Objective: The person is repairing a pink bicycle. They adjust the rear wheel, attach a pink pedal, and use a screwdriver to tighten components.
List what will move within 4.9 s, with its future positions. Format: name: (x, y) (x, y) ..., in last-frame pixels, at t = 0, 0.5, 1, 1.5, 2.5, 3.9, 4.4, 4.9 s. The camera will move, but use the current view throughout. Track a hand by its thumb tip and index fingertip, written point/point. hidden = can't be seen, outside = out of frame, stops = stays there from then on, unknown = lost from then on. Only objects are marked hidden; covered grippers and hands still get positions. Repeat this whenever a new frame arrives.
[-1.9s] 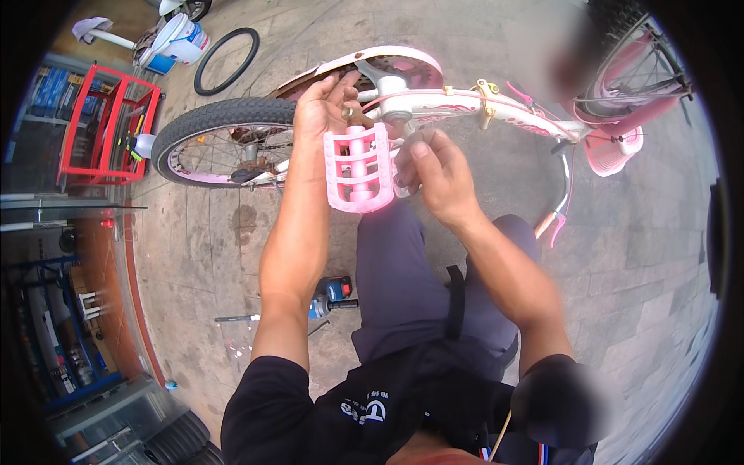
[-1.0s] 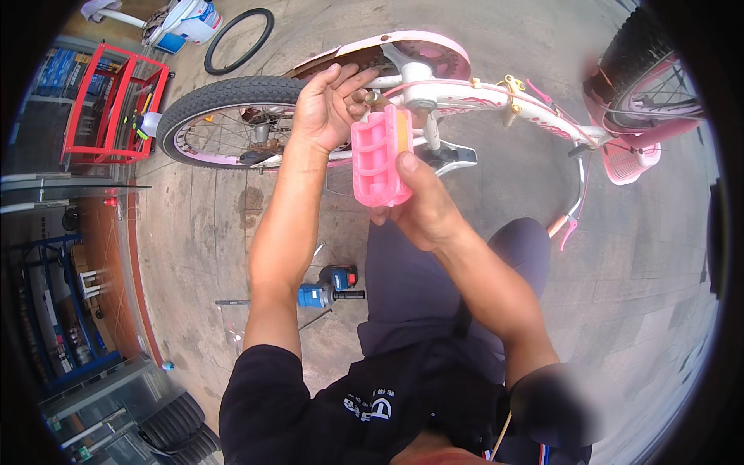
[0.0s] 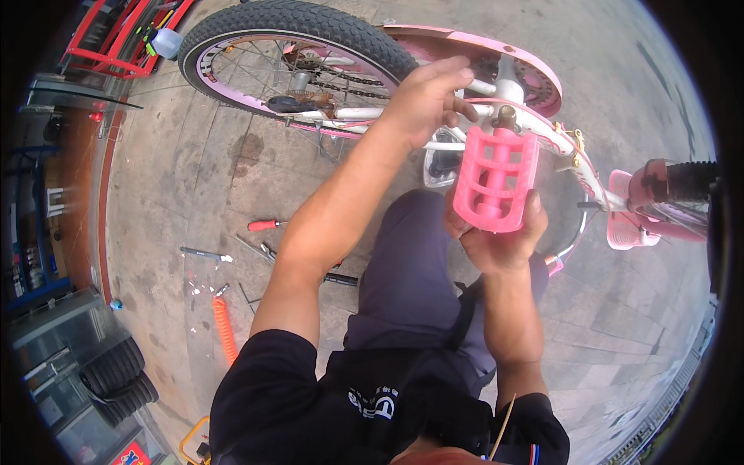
left hand: (466, 73)/(461, 63) (462, 73)/(458, 62) (449, 71)/(456, 81) (433, 112)/(436, 136) (424, 137)/(439, 161) (468, 79)/(469, 76) (478, 73)/(483, 72) (461, 65)/(476, 72)
right hand: (549, 188)/(474, 151) (536, 189)/(463, 148) (495, 202)/(446, 183) (451, 184)/(479, 179) (450, 228)/(465, 200) (568, 117)/(563, 128) (544, 119)/(529, 129) (534, 104)/(521, 101)

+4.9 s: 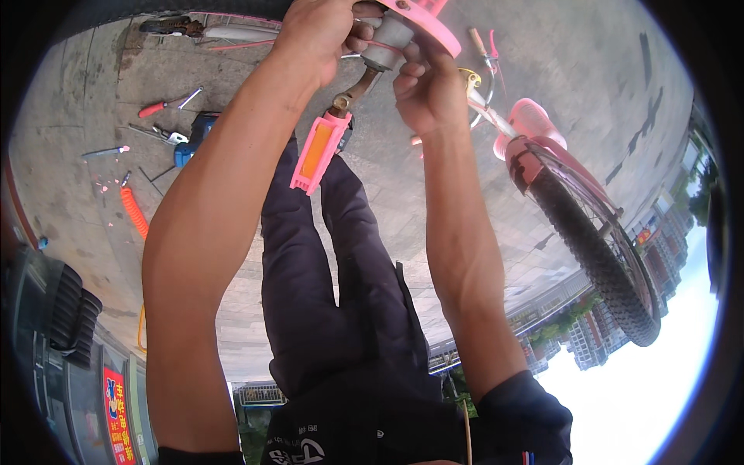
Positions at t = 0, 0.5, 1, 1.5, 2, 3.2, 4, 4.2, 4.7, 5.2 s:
pink bicycle pedal: (319, 151) (319, 151) (319, 151) (319, 151) (319, 151) (326, 146) (328, 153) (360, 149) stops
left hand: outside (360, 0)/outside (371, 0)/outside (357, 2)/outside (362, 11)/(368, 9) (366, 12)/(379, 10) (342, 36)/(350, 32) (298, 79)/(317, 72) (359, 17)/(367, 19) outside
right hand: (431, 41)/(420, 31) (420, 39)/(410, 31) (418, 46)/(409, 38) (411, 48)/(403, 40) (402, 35)/(394, 36) (307, 145)/(310, 124) (334, 154)/(329, 124) (390, 136)/(379, 120) (447, 107)/(442, 94) (518, 46)/(518, 41)

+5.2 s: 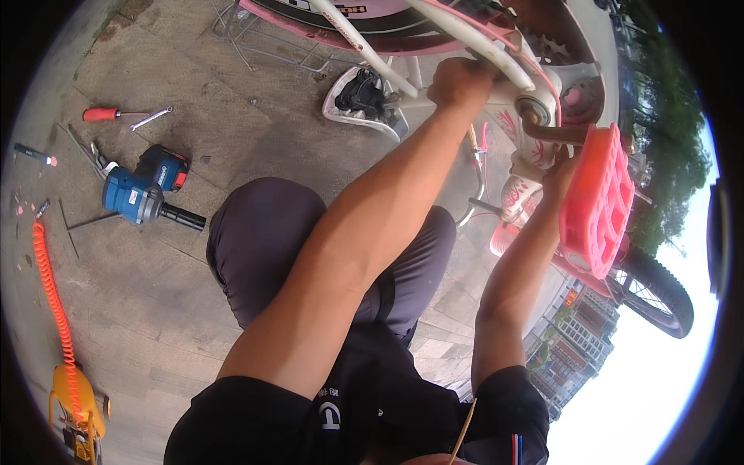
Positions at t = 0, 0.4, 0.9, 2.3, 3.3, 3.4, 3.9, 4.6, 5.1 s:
left hand: (495, 54)/(486, 67) (499, 57)/(484, 76) (469, 59)/(470, 69) (475, 86)/(476, 80) (505, 123)/(497, 79) (504, 120)/(494, 80) (508, 120)/(500, 81) (502, 65)/(484, 70) (498, 52)/(483, 47)
right hand: (585, 130)/(579, 125) (564, 105)/(568, 97) (535, 106)/(534, 95) (531, 82)/(531, 80) (570, 106)/(566, 104) (573, 108)/(567, 106) (573, 111)/(571, 104) (579, 112)/(563, 105) (570, 115)/(571, 104)

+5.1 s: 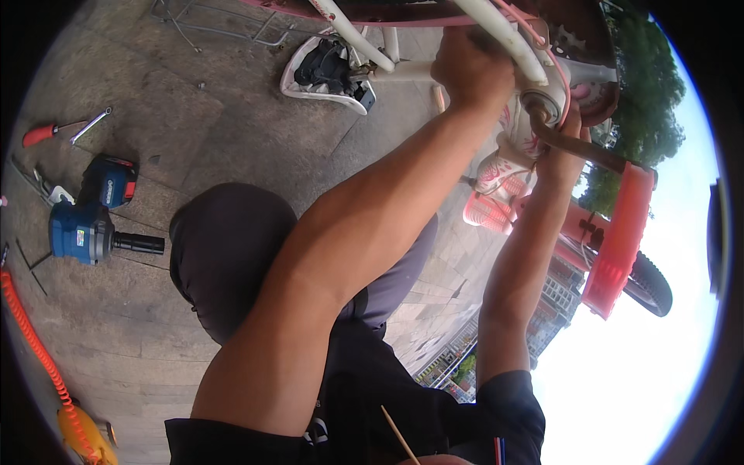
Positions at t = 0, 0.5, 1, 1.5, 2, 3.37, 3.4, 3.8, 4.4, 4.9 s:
red-handled screwdriver: (45, 133) (45, 133) (45, 133) (45, 133) (45, 133) (45, 133) (45, 133) (43, 131) hidden (590, 292)
left hand: (500, 32)/(481, 23) (493, 41)/(481, 30) (434, 28)/(416, 15) outside/(427, 6) (441, 5)/(433, 13) (49, 181)/(41, 157) (50, 174)/(43, 148) (56, 132)/(59, 120) unknown
right hand: (564, 102)/(564, 90) (559, 97)/(551, 91) (547, 87)/(528, 83) (546, 91)/(535, 80) (538, 89)/(532, 76) (537, 108)/(541, 95) (538, 109)/(543, 96) (550, 123)/(558, 109) (564, 260)/(577, 220) (514, 277)/(551, 253)

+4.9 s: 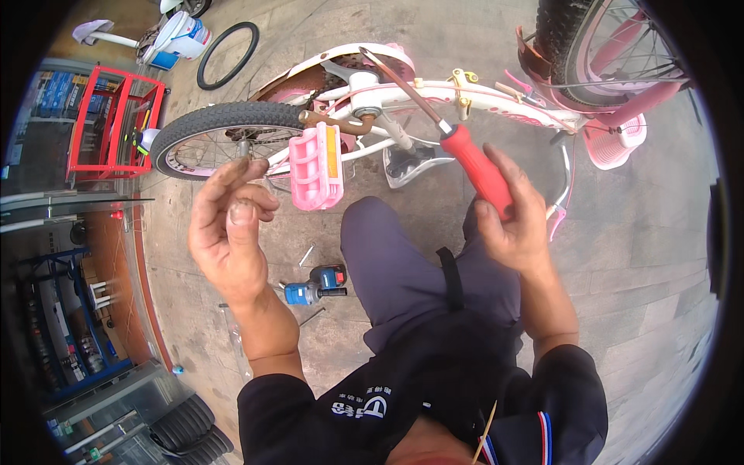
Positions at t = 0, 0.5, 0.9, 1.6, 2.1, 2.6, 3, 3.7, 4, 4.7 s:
red-handled screwdriver: (465, 151) (441, 100) (428, 84) (439, 145) (491, 207) hidden hidden hidden hidden hidden
left hand: (260, 192)/(245, 152) (318, 90)/(310, 39) (330, 88)/(319, 56) (326, 85)/(312, 63) (327, 91)/(311, 78) (320, 84)/(312, 78) (323, 79)/(316, 74) (316, 81)/(303, 87) (319, 80)/(305, 81) (329, 77)/(319, 75)
right hand: (474, 203)/(484, 150) (466, 129)/(452, 90) (455, 99)/(439, 69) (457, 176)/(459, 140) (496, 222)/(498, 208) (482, 183)/(476, 165) (371, 64)/(352, 26) (360, 74)/(343, 45) (365, 67)/(340, 37) (370, 67)/(352, 38)

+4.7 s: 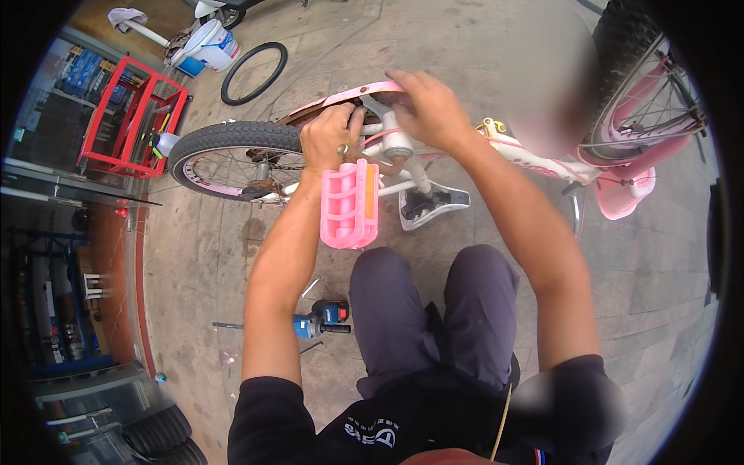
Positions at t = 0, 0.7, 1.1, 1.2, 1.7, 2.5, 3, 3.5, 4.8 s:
pink bicycle pedal: (350, 205) (350, 205) (346, 206) (352, 204) (360, 207) (451, 208) (466, 211) (462, 207) (469, 205)
left hand: (362, 110)/(351, 107) (362, 114)/(357, 106) (361, 109)/(339, 97) (361, 106)/(339, 87) (365, 112)/(352, 91) (359, 110)/(350, 90) (357, 107)/(345, 86) (407, 103)/(391, 84) (401, 102)/(382, 90)
right hand: (403, 106)/(391, 74) (394, 162)/(372, 102) (374, 215)/(355, 204) (376, 214)/(360, 204) (378, 216)/(379, 202) (432, 213)/(461, 207) (445, 215)/(472, 212) stops

